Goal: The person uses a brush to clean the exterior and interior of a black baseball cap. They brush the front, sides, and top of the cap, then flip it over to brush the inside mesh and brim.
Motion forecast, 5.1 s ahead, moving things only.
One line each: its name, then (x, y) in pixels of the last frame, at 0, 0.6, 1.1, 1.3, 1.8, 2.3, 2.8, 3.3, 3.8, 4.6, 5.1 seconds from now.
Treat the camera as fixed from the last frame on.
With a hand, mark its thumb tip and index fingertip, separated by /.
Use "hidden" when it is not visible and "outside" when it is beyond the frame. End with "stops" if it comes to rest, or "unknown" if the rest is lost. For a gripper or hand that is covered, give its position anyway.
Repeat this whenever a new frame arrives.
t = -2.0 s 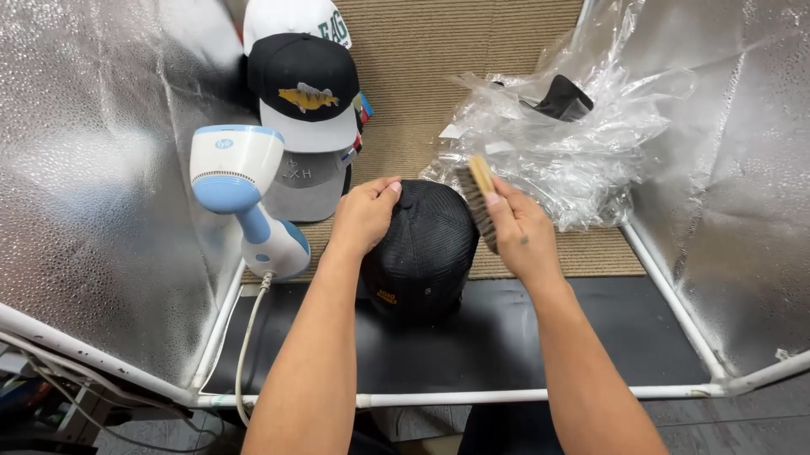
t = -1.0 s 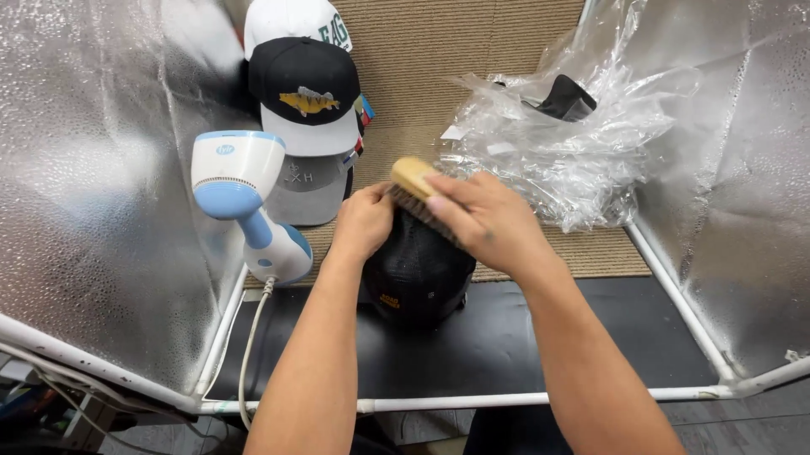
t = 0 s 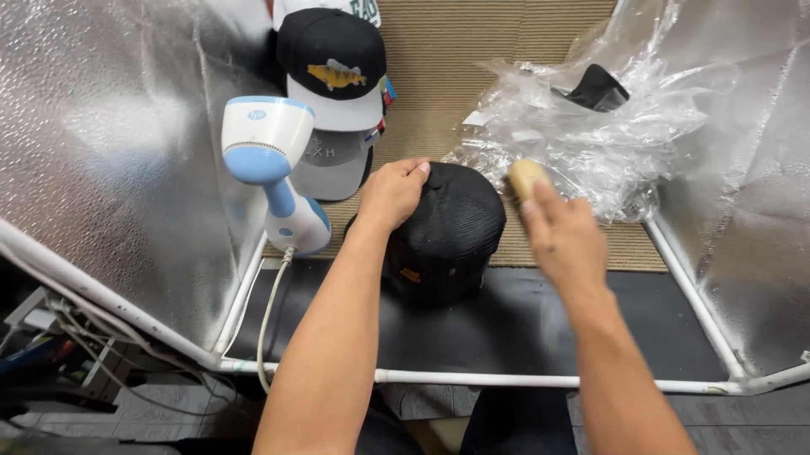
black mesh cap with blue patch: (443, 230) (445, 222) (443, 230) (442, 230) (440, 222) (459, 243) (453, 241) (458, 240) (466, 242) (467, 241) (464, 231)
wooden bristle brush: (529, 187) (447, 285) (512, 209) (539, 222) (531, 192) (544, 132) (398, 189) (383, 230) (380, 211) (404, 213) (465, 310)
left hand: (423, 164)/(427, 161) (422, 164)/(423, 164) (424, 164)/(424, 165) (404, 156)/(406, 158) (396, 208)/(376, 202) (431, 267)/(406, 244) (427, 204)/(367, 173) (376, 218)/(365, 224) (381, 215)/(361, 209) (418, 237)/(376, 206) (459, 329)/(455, 288)
right hand: (529, 208)/(543, 186) (464, 310)/(469, 268) (508, 208)/(515, 217) (554, 221)/(536, 217) (549, 187)/(526, 179) (537, 137)/(565, 125) (461, 241)/(456, 200) (494, 194)/(491, 171) (471, 149)/(472, 152) stops

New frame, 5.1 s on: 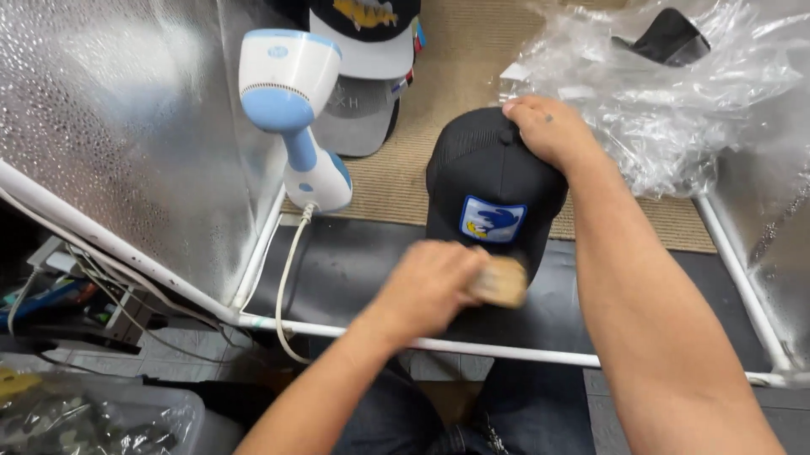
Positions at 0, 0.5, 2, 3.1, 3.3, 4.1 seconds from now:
black mesh cap with blue patch: (496, 196) (493, 204) (505, 210) (495, 226) (487, 209) (489, 202)
wooden bristle brush: (495, 281) (409, 223) (482, 169) (532, 214) (550, 182) (551, 150)
left hand: (486, 300)/(486, 257) (392, 244)/(399, 205) (492, 194)/(452, 154) (516, 154)/(509, 133) (492, 127)/(481, 110) (468, 125)/(455, 116)
right hand: (513, 106)/(509, 109) (515, 109)/(506, 115) (509, 106)/(504, 106) (549, 253)/(583, 239) (532, 225)/(561, 182) (557, 172)/(576, 141)

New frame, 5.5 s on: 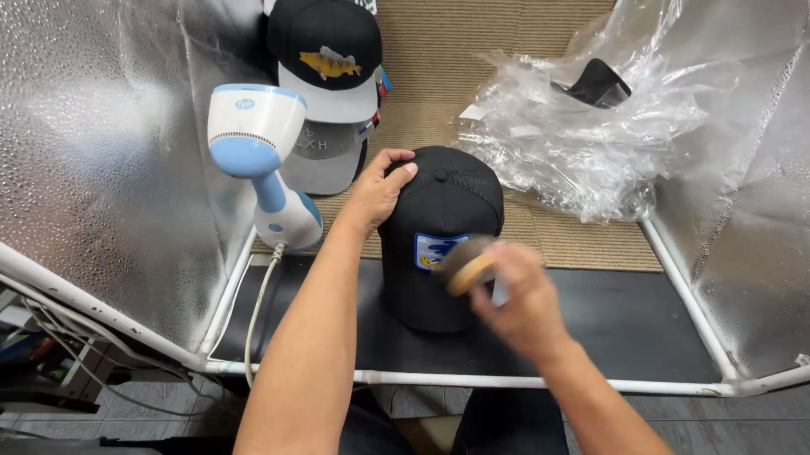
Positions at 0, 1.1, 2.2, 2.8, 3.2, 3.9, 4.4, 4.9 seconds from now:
black mesh cap with blue patch: (440, 230) (441, 235) (442, 234) (453, 235) (455, 242) (451, 236) stops
wooden bristle brush: (471, 265) (440, 239) (508, 268) (466, 144) (415, 157) (517, 208) (520, 222) (506, 177)
left hand: (413, 166)/(413, 155) (414, 167)/(412, 158) (417, 166)/(414, 156) (442, 215)/(395, 183) (442, 216)/(395, 184) (439, 214)/(396, 184) (436, 214)/(395, 188) (416, 184)/(377, 179)
right hand: (472, 285)/(490, 250) (446, 270)/(457, 221) (519, 295)/(519, 264) (474, 144)/(475, 143) (429, 157)/(423, 154) (530, 200)/(525, 198) (535, 212)/(529, 209) (521, 165)/(514, 170)

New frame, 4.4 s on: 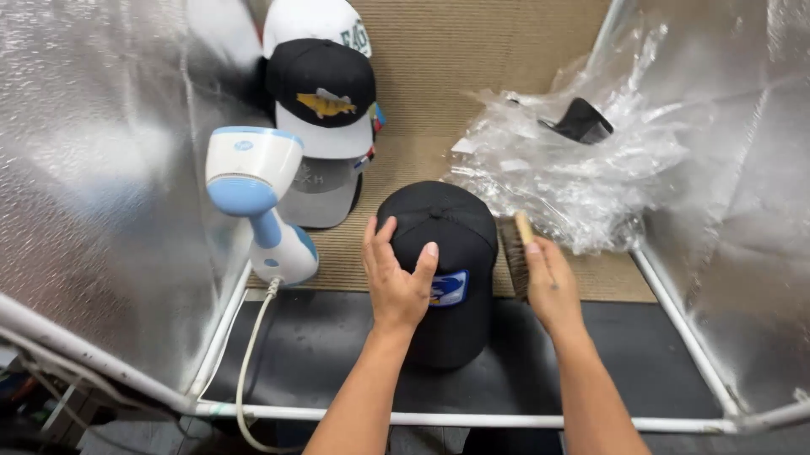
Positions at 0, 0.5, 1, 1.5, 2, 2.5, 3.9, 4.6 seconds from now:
black mesh cap with blue patch: (445, 268) (444, 267) (441, 279) (442, 277) (440, 278) (441, 278) (440, 285) (438, 287)
wooden bristle brush: (518, 253) (503, 210) (488, 232) (509, 274) (494, 190) (485, 203) (442, 206) (434, 202)
left hand: (434, 247)/(394, 221) (414, 217)/(377, 211) (411, 224)/(379, 211) (408, 224)/(374, 208) (409, 224)/(374, 209) (406, 225)/(373, 209) (407, 228)/(373, 211) (447, 219)/(418, 186)
right hand: (532, 244)/(526, 240) (517, 199)/(510, 202) (494, 236)/(499, 218) (515, 263)/(516, 267) (494, 198)/(508, 188) (498, 201)/(501, 208) (456, 204)/(461, 197) (439, 219)/(442, 193)

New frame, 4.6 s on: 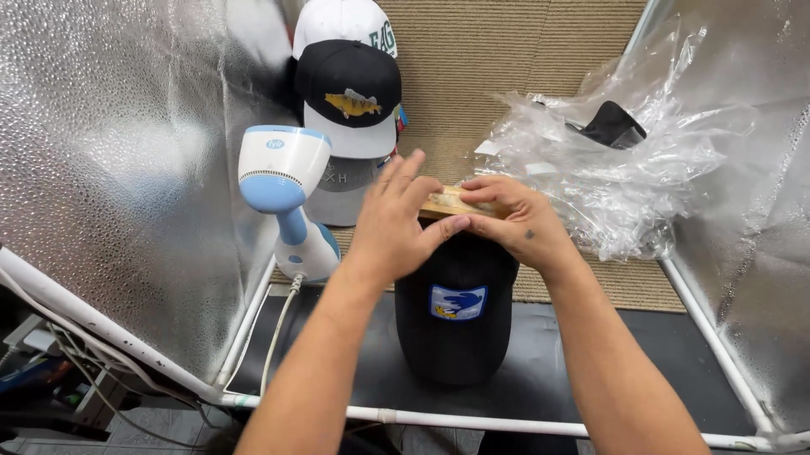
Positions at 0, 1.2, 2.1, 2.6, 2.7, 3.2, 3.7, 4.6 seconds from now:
wooden bristle brush: (453, 205) (383, 228) (378, 248) (395, 223) (451, 226) (449, 217) (495, 206) (463, 215)
left hand: (466, 223)/(437, 189) (388, 214)/(374, 221) (378, 258)/(376, 262) (392, 243)/(382, 233) (459, 252)/(439, 227) (442, 246)/(432, 220) (478, 214)/(480, 196) (441, 225)/(415, 173)
right hand: (457, 222)/(461, 197) (468, 261)/(497, 233) (471, 260)/(499, 235) (469, 260)/(497, 237) (471, 261)/(498, 235) (467, 263)/(496, 237) (468, 267)/(498, 238) (467, 239)/(483, 220)

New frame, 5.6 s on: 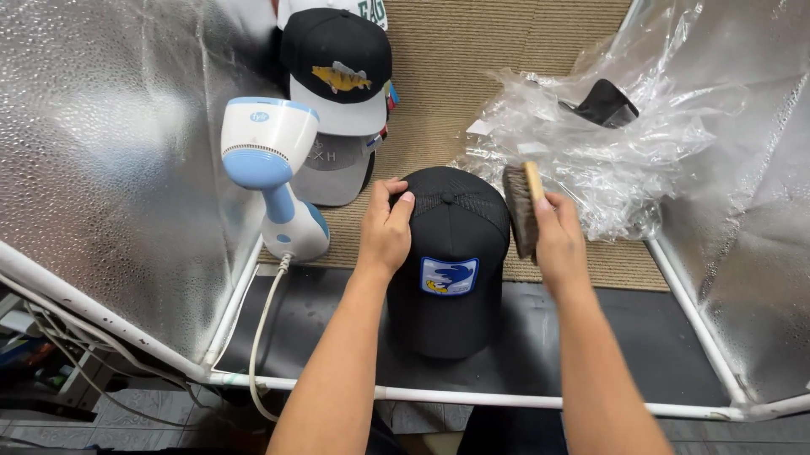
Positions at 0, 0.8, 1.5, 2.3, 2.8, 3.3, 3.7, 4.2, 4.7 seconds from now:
wooden bristle brush: (525, 209) (448, 269) (438, 331) (474, 266) (559, 267) (575, 285) stops
left hand: (406, 194)/(404, 187) (402, 195)/(404, 187) (403, 194)/(404, 186) (405, 193)/(404, 185) (402, 193)/(401, 184) (396, 206)/(368, 221) (414, 199)/(383, 215) (407, 189)/(386, 207) (409, 189)/(376, 188)
right hand: (541, 199)/(537, 198) (457, 290)/(465, 259) (453, 350)/(451, 327) (462, 280)/(480, 252) (569, 256)/(570, 261) (499, 212)/(512, 223) (498, 202)/(508, 219) (491, 191)/(494, 210) (492, 194)/(499, 189)

